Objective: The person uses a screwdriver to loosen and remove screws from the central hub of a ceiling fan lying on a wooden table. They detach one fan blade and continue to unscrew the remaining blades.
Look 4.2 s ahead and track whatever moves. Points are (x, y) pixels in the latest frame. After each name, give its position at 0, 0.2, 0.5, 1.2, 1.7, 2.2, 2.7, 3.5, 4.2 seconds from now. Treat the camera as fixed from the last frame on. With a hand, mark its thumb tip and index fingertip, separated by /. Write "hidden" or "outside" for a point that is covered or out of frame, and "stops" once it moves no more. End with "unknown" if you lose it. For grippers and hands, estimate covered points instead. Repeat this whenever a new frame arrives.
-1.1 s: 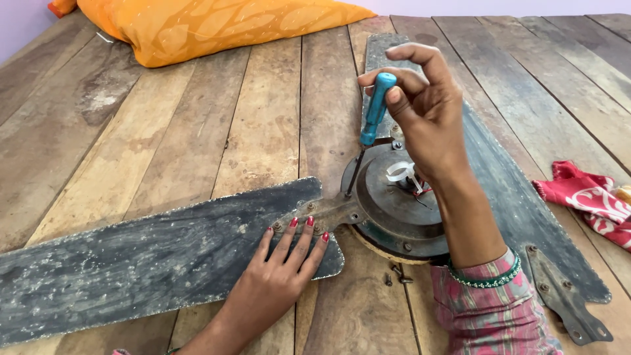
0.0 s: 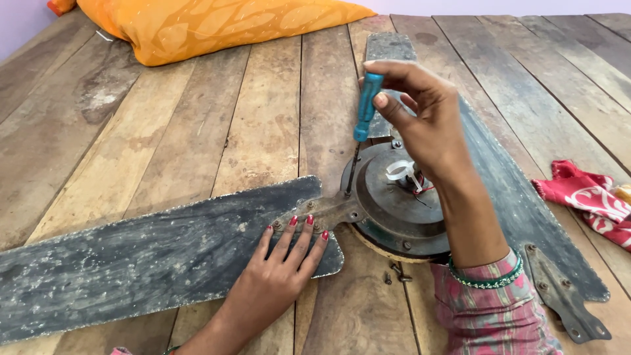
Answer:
blue-handled screwdriver: (363, 126) (366, 127) (362, 126) (363, 126) (361, 127) (360, 125) (364, 123) (379, 102) (389, 171)
right hand: (366, 106)/(368, 72) (355, 105)/(369, 72) (357, 110)/(367, 71) (365, 98)/(368, 66) (360, 106)/(368, 76) (354, 108)/(360, 69) (352, 104)/(365, 68) (365, 98)/(363, 55) (349, 192)/(355, 181)

